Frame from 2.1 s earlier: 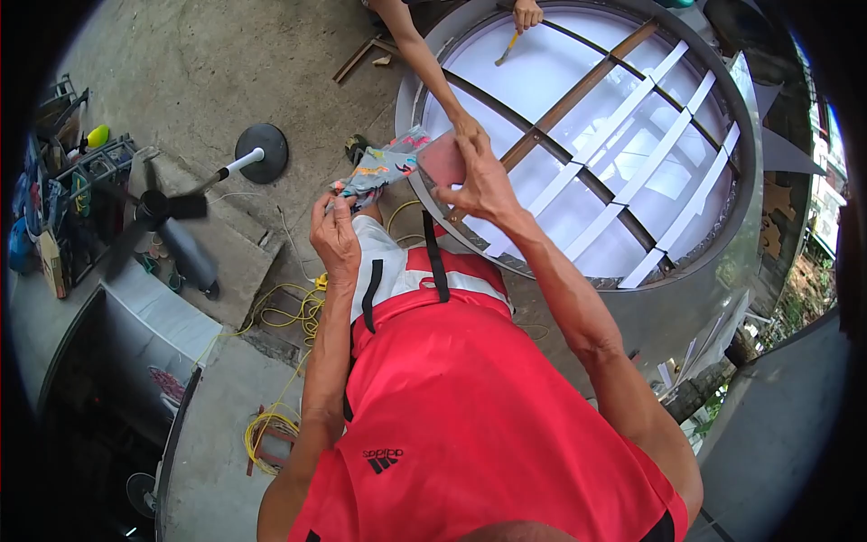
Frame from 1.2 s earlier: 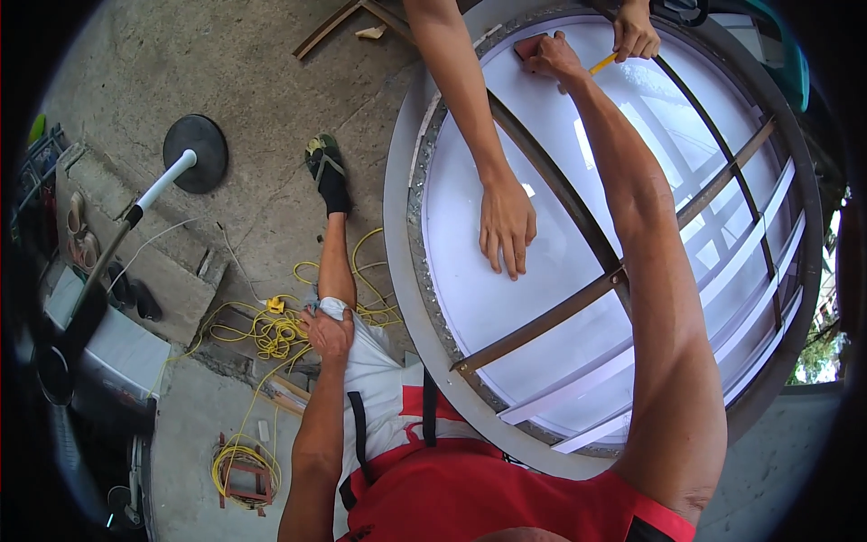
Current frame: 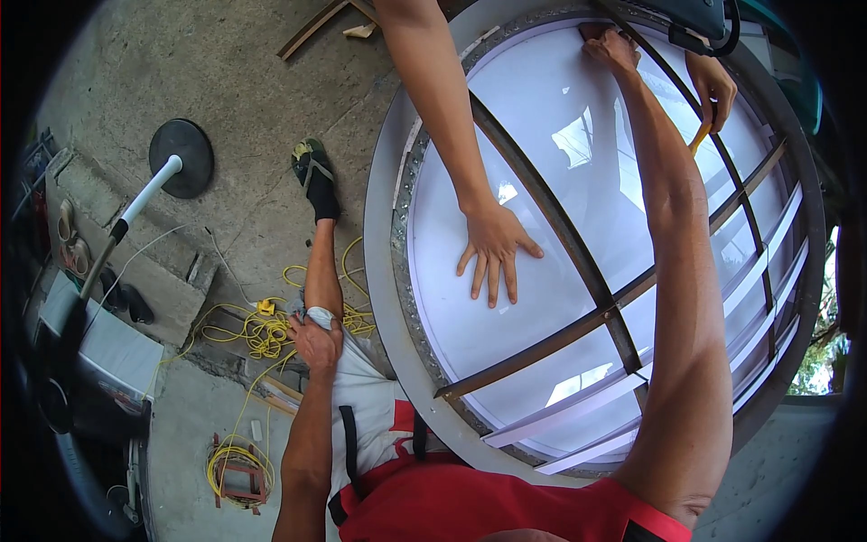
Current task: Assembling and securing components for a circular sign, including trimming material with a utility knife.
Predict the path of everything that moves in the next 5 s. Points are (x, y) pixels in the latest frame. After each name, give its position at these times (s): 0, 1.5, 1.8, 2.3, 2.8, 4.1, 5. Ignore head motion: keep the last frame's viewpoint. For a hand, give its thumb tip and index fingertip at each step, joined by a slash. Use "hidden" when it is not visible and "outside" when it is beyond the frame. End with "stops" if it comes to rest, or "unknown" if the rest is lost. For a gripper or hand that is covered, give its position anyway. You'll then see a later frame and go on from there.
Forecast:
reddish-brown flat scraper: (593, 31) (461, 118) (549, 88) (446, 177) (433, 197) hidden outside
grey multicoloured patterned rag: (318, 318) (316, 315) (319, 312) (321, 312) (318, 312) (311, 305) (271, 269)
left hand: (331, 322)/(305, 320) (329, 320)/(303, 317) (331, 317)/(308, 316) (332, 316)/(309, 316) (331, 317)/(308, 315) (327, 310)/(304, 307) (274, 289)/(262, 282)
right hand: (591, 41)/(604, 35) (470, 140)/(454, 108) (541, 115)/(559, 73) (461, 207)/(451, 157) (458, 212)/(440, 181) (476, 295)/(471, 289) outside

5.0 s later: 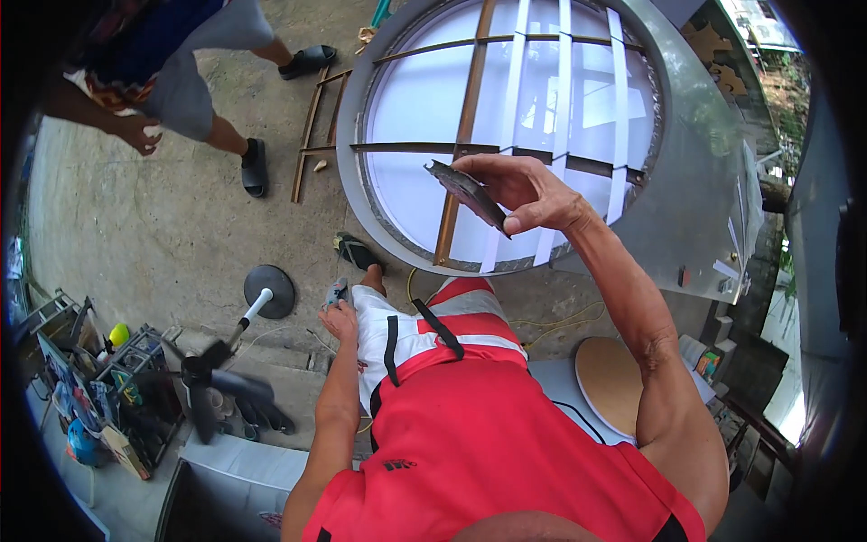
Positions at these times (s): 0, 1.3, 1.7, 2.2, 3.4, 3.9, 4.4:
reddish-brown flat scraper: (469, 195) (671, 267) (674, 264) (669, 260) (642, 249) (622, 257) hidden
grey multicoloured patterned rag: (336, 291) hidden hidden (655, 292) (695, 254) (693, 256) (692, 261)
left hand: (342, 300)/(337, 306) (511, 288)/(498, 294) (543, 284)/(525, 284) (664, 273)/(652, 275) (702, 244)/(702, 237) stops
right hand: (510, 232)/(455, 170) (670, 265)/(681, 265) (670, 275)/(682, 251) (663, 273)/(675, 257) (641, 251)/(642, 252) (626, 248)/(623, 248) (650, 307)/(645, 306)

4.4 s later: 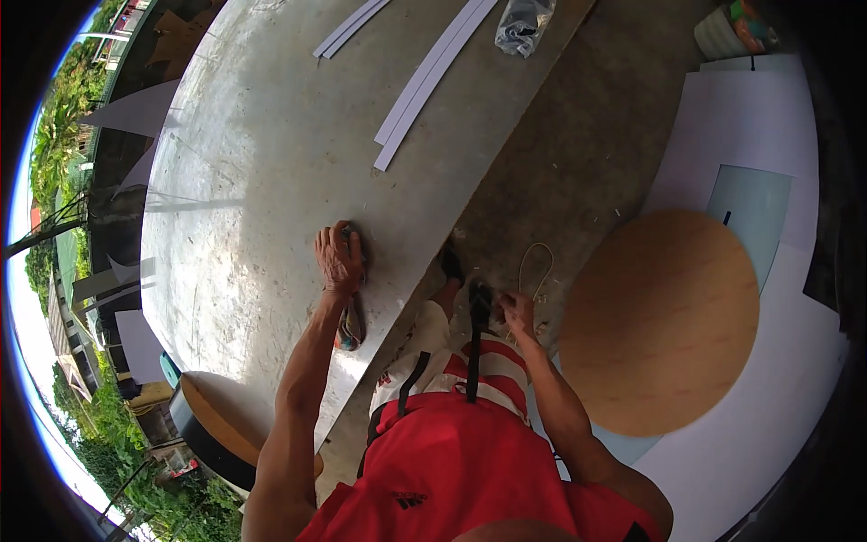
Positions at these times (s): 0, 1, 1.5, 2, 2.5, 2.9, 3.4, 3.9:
grey multicoloured patterned rag: (351, 301) (478, 230) (434, 289) (355, 192) (358, 193) (364, 164) hidden hidden
left hand: (354, 234)/(346, 222) (450, 237)/(447, 231) (418, 330)/(428, 328) (416, 433)/(414, 428) (426, 452)/(427, 446) (365, 527)/(363, 525) outside (400, 503)/(384, 484)
right hand: (498, 295)/(496, 298) (465, 223)/(451, 220) (408, 304)/(404, 299) (379, 193)/(361, 188) (364, 196)/(361, 188) (373, 175)/(370, 161) (297, 182)/(299, 178) (352, 393)/(345, 400)

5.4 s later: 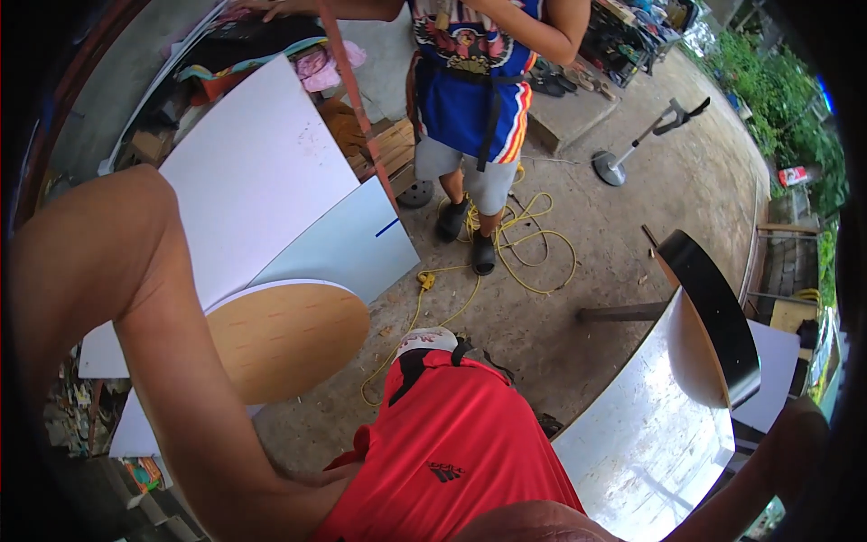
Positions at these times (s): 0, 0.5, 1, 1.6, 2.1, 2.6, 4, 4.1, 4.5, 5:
large circular sign with metal frame: (704, 318) (704, 318) (704, 318) (704, 318) (704, 318) (704, 318) (704, 318) (704, 318) (722, 305) (723, 304)
left hand: (85, 113)/(161, 2) outside (710, 128)/(706, 121) (537, 301)/(522, 297) (587, 276)/(569, 281) (600, 246)/(591, 250) (683, 269)/(669, 270) (681, 270)/(667, 272) stops

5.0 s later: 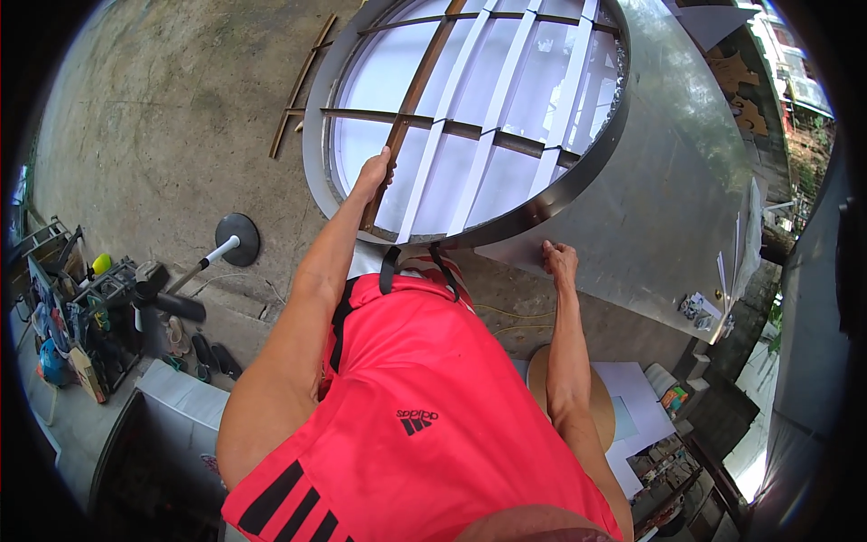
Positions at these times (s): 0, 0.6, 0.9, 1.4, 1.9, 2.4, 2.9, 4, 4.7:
large circular sign with metal frame: (466, 108) (465, 106) (464, 106) (464, 107) (466, 106) (476, 106) (471, 103) (460, 92) (449, 95)
left hand: (386, 144)/(394, 168) (404, 156)/(394, 168) (404, 157)/(393, 168) (404, 158)/(394, 169) (403, 157)/(394, 167) (407, 157)/(397, 166) (406, 158)/(396, 169) (413, 172)/(401, 188) (411, 183)/(402, 197)
right hand: (546, 240)/(546, 252) (547, 239)/(547, 252) (547, 239)/(547, 252) (547, 238)/(548, 252) (546, 239)/(546, 251) (550, 246)/(551, 257) (724, 232)/(725, 227) (434, 55)/(445, 62) (439, 46)/(435, 60)

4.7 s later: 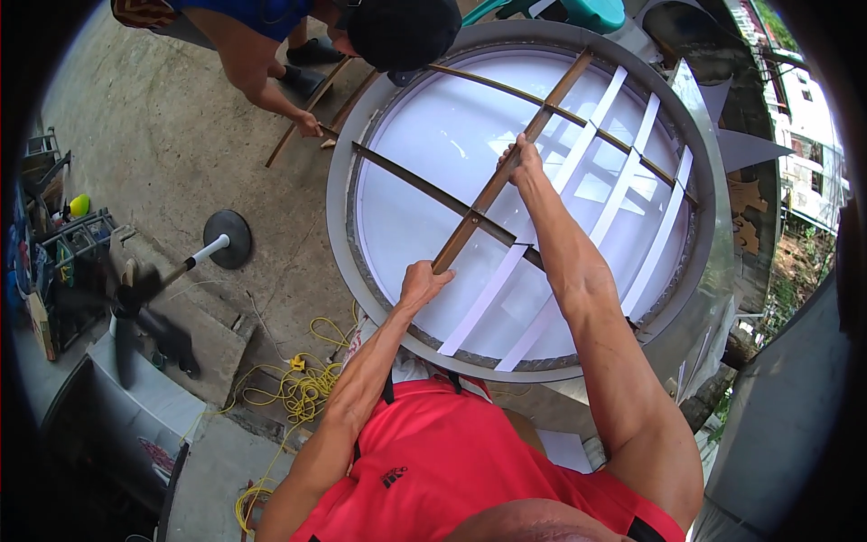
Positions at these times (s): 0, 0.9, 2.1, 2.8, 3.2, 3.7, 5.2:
large circular sign with metal frame: (522, 199) (498, 215) (492, 209) (483, 204) (482, 198) (474, 189) (476, 204)
left hand: (453, 275)/(438, 282) (452, 269)/(434, 297) (450, 272)/(431, 291) (444, 279)/(428, 296) (450, 279)/(438, 296) (459, 282)/(450, 297) (446, 268)/(425, 261)
right hand: (520, 131)/(511, 145) (535, 123)/(526, 137) (550, 136)/(536, 149) (534, 126)/(524, 142) (529, 126)/(519, 138) (525, 115)/(513, 133) (498, 399)/(494, 396)

